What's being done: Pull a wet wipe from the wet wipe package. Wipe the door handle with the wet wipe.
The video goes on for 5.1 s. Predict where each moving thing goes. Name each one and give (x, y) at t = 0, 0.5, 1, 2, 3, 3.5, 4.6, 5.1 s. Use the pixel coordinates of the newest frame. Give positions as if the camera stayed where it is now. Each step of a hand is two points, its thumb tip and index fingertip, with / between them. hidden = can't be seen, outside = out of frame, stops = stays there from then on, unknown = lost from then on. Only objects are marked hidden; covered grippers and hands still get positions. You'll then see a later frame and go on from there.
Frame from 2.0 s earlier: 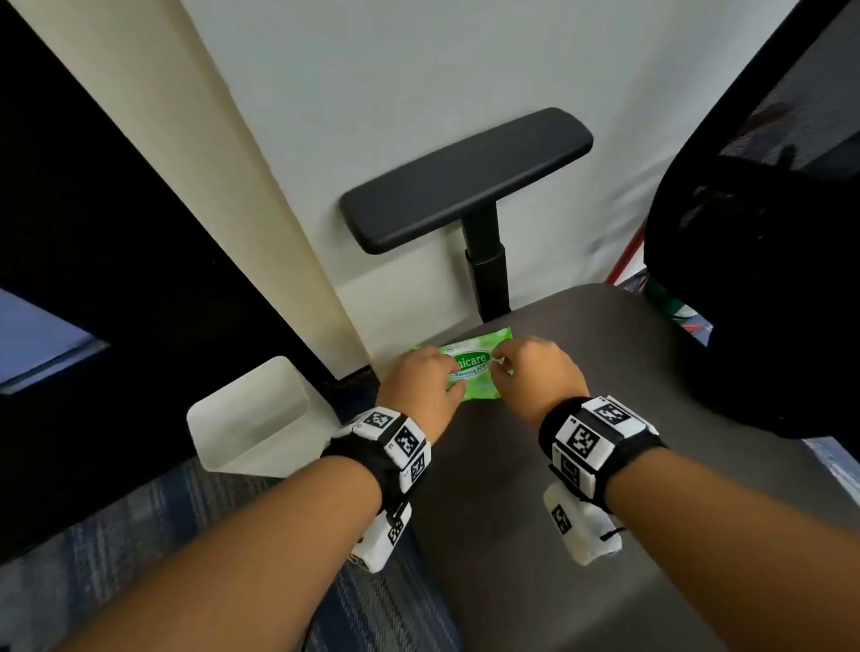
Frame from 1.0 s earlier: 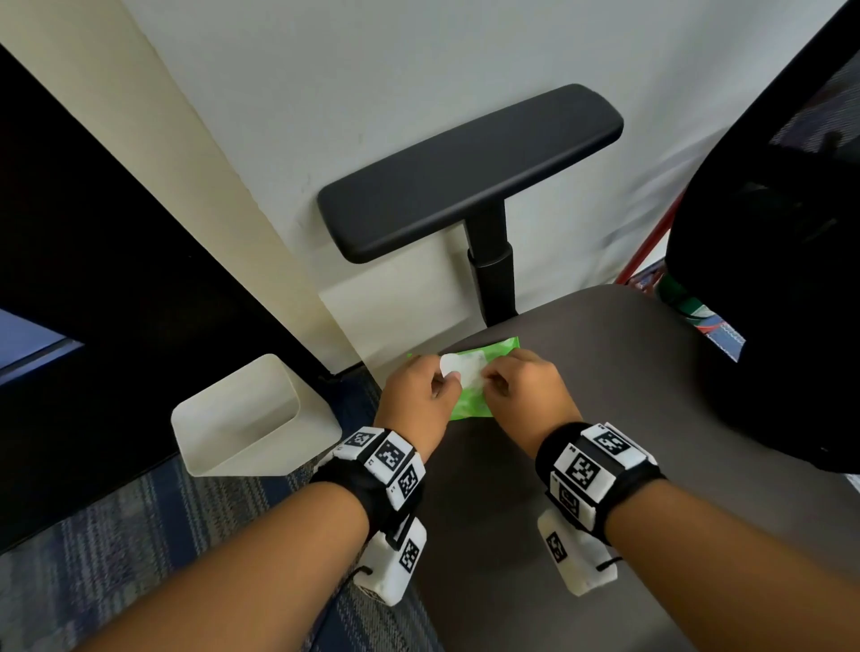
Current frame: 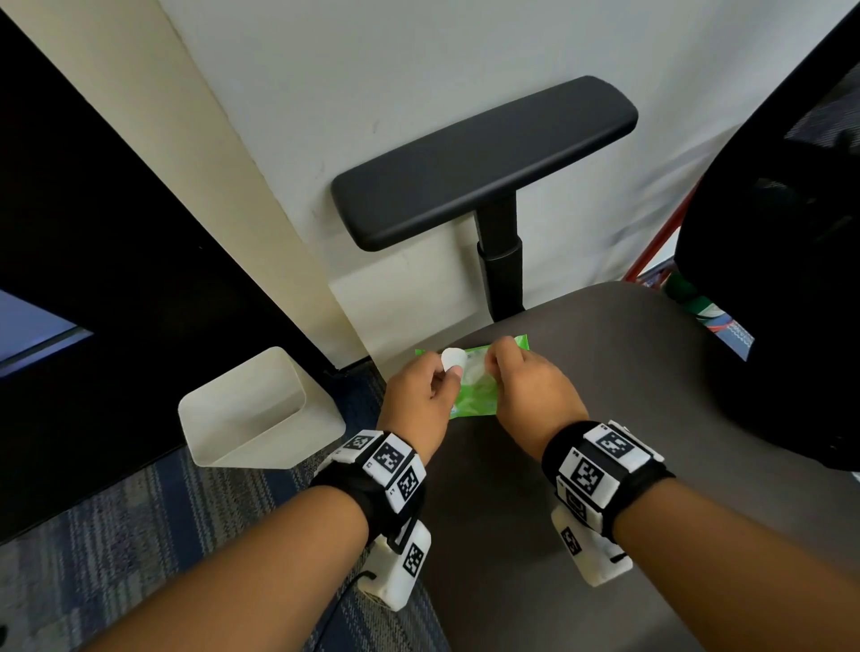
white wet wipe: (476, 368) (481, 369) (488, 365) (510, 343) (505, 343) (496, 357) hidden hidden
left hand: (456, 367)/(444, 388) (459, 368)/(444, 390) (457, 366)/(443, 388) (470, 370)/(452, 390) (509, 426)/(509, 391) (482, 388)/(474, 378) unknown
right hand: (500, 379)/(495, 366) (502, 371)/(495, 365) (497, 344)/(507, 356) (526, 339)/(522, 354) (508, 349)/(515, 365) (507, 353)/(508, 362) unknown

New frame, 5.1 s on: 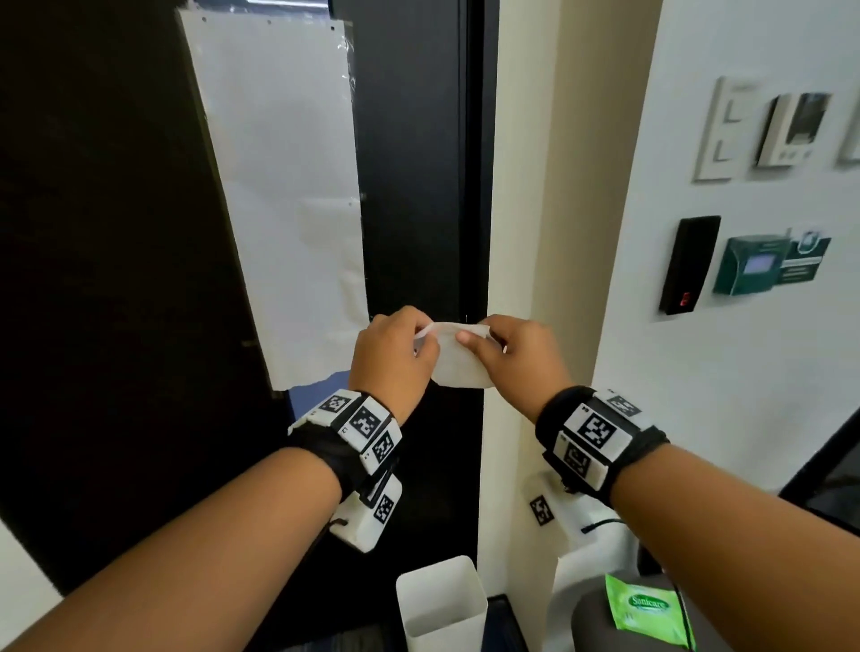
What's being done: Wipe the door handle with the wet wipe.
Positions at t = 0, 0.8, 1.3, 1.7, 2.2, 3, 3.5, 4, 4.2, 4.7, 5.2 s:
white wet wipe: (457, 356) (438, 307) (447, 309) (464, 310) (448, 322) (448, 333) stops
left hand: (430, 331)/(431, 330) (414, 282)/(417, 291) (428, 292)/(427, 303) (418, 309)/(419, 304) (421, 321)/(413, 297) stops
right hand: (463, 329)/(469, 346) (451, 282)/(441, 289) (458, 288)/(451, 299) (475, 302)/(469, 312) (451, 327)/(443, 324) (449, 337)/(445, 333) (462, 334)/(451, 346) (450, 337)/(448, 332) (449, 339)/(448, 332) (447, 341)/(447, 341) (435, 350)/(435, 341)

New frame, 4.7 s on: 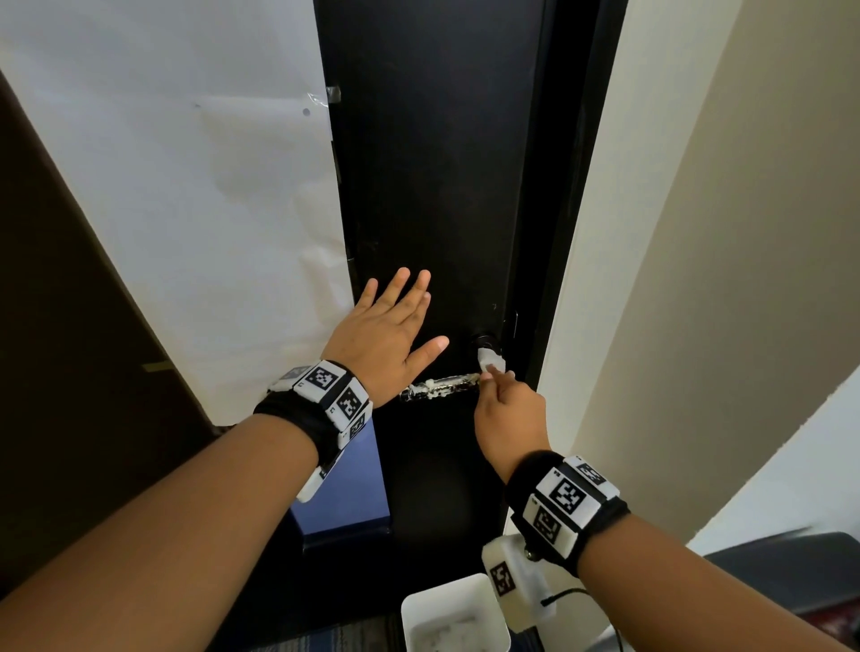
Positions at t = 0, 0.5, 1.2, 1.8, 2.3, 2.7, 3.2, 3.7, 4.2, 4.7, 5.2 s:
white wet wipe: (490, 360) (488, 364) (482, 375) (462, 382) (446, 388) (437, 389) (409, 399) (433, 407) (461, 359) (450, 365) (449, 377)
left hand: (444, 339)/(428, 292) (444, 337)/(428, 292) (432, 328)/(430, 293) (427, 327)/(429, 293) (429, 328)/(430, 293) (428, 329)/(429, 294) (427, 324)/(430, 295) (403, 335)/(417, 309) (433, 356)/(439, 339) (423, 331)/(431, 340) (422, 344)/(429, 351)
right hand: (489, 371)/(486, 362) (468, 384)/(467, 361) (448, 393)/(449, 365) (423, 395)/(424, 366) (405, 399)/(404, 371) (391, 397)/(385, 383) (366, 413)/(358, 410) (445, 361)/(434, 392) (487, 323)/(466, 320) (469, 322)/(459, 317) (465, 336)/(451, 320)

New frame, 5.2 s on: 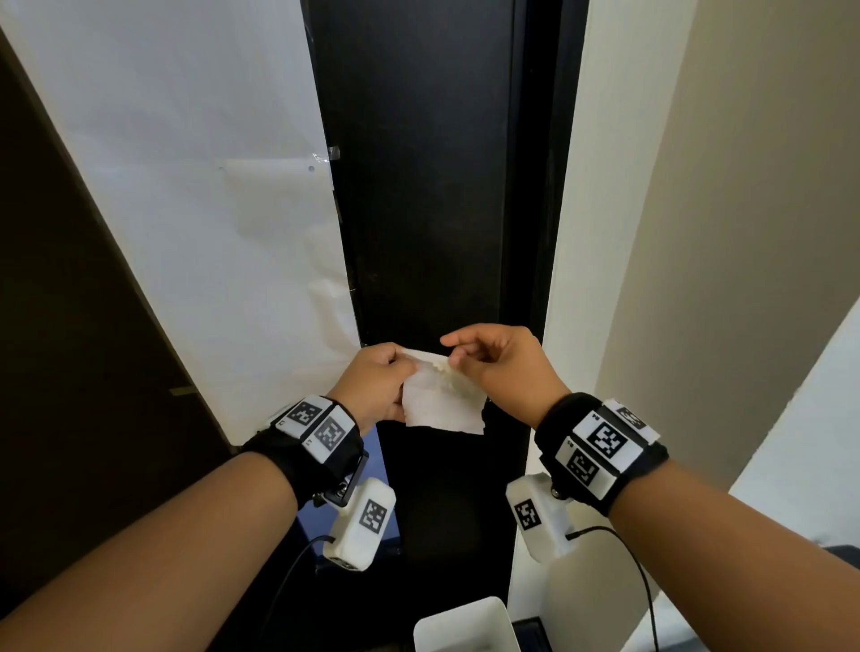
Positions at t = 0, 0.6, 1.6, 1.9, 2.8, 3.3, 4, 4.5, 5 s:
white wet wipe: (442, 394) (437, 402) (446, 394) (499, 347) hidden hidden (374, 434) (503, 420) (489, 409)
left hand: (417, 364)/(425, 370) (422, 368)/(425, 352) (430, 380)/(428, 336) (439, 356)/(444, 323) (426, 356)/(427, 305) (421, 346)/(427, 301) stops
right hand: (455, 356)/(442, 341) (456, 387)/(439, 359) (453, 380)/(446, 379) (504, 345)/(508, 347) (458, 397)/(451, 389) (417, 395)/(417, 402) (389, 419)/(374, 414) (511, 412)/(509, 413) (487, 386)/(492, 389)

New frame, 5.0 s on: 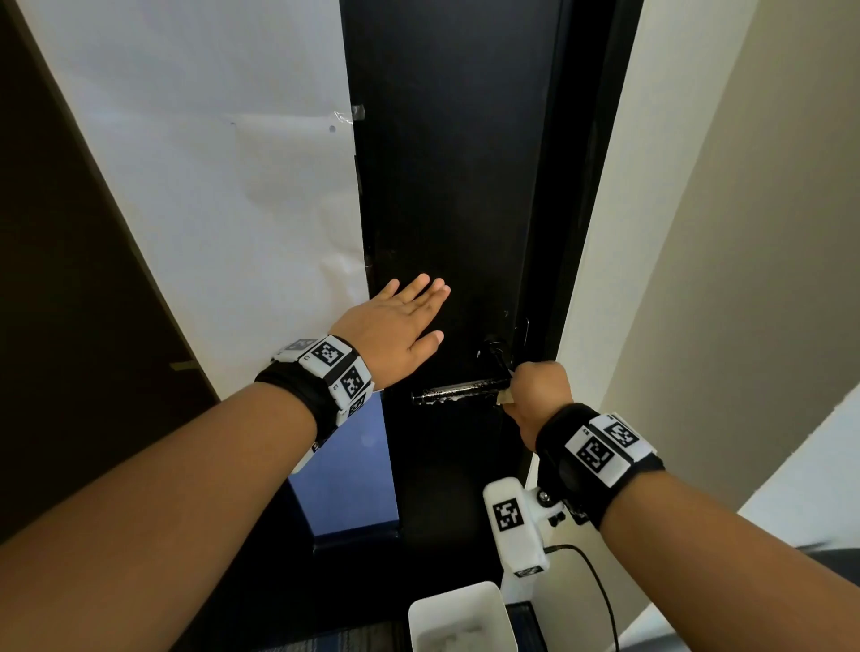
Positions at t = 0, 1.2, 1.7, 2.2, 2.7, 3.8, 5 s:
white wet wipe: (505, 398) hidden hidden (386, 434) (449, 389) (446, 379) (465, 358)
left hand: (439, 330)/(446, 283) (424, 366)/(424, 320) (414, 363)/(417, 325) (411, 364)/(417, 329) (422, 372)/(437, 363) (432, 357)/(418, 367) (437, 352)/(435, 313)
right hand: (505, 374)/(508, 378) (449, 392)/(443, 388) (422, 406)/(409, 408) (402, 424)/(384, 406) (471, 373)/(444, 369) (483, 381)/(475, 369) (475, 361)/(464, 360)

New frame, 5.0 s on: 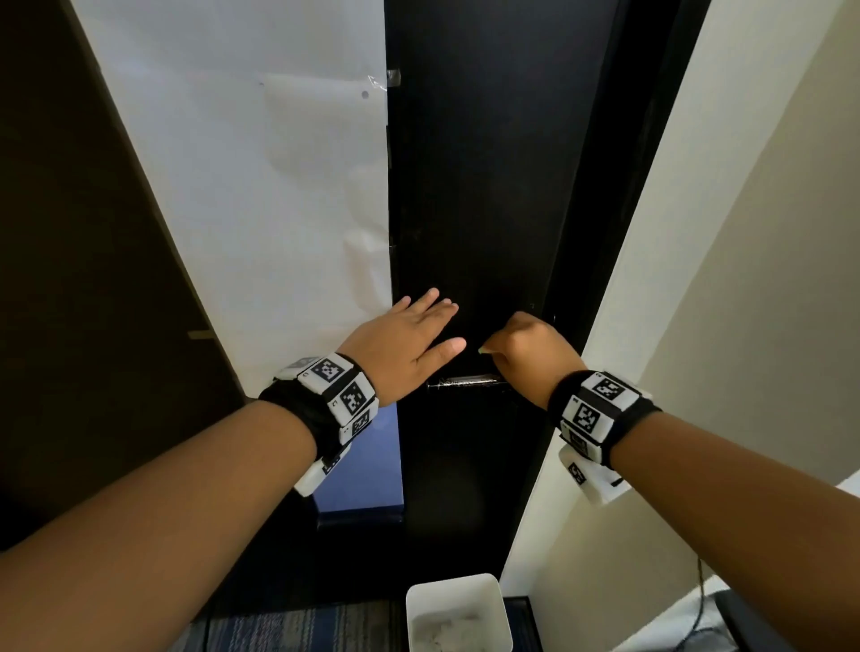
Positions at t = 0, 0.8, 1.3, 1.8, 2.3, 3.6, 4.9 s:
white wet wipe: (485, 350) (507, 364) (484, 368) (482, 368) (447, 378) (478, 397) (495, 362)
left hand: (457, 340)/(457, 300) (464, 342)/(457, 302) (461, 336)/(459, 302) (451, 334)/(451, 304) (448, 332)/(450, 305) (447, 335)/(447, 307) (420, 341)/(426, 316)
right hand: (495, 353)/(483, 352) (521, 360)/(504, 363) (489, 391)/(467, 376) (496, 377)/(483, 359) (459, 399)/(441, 377) (483, 400)/(482, 385) (503, 353)/(485, 352)

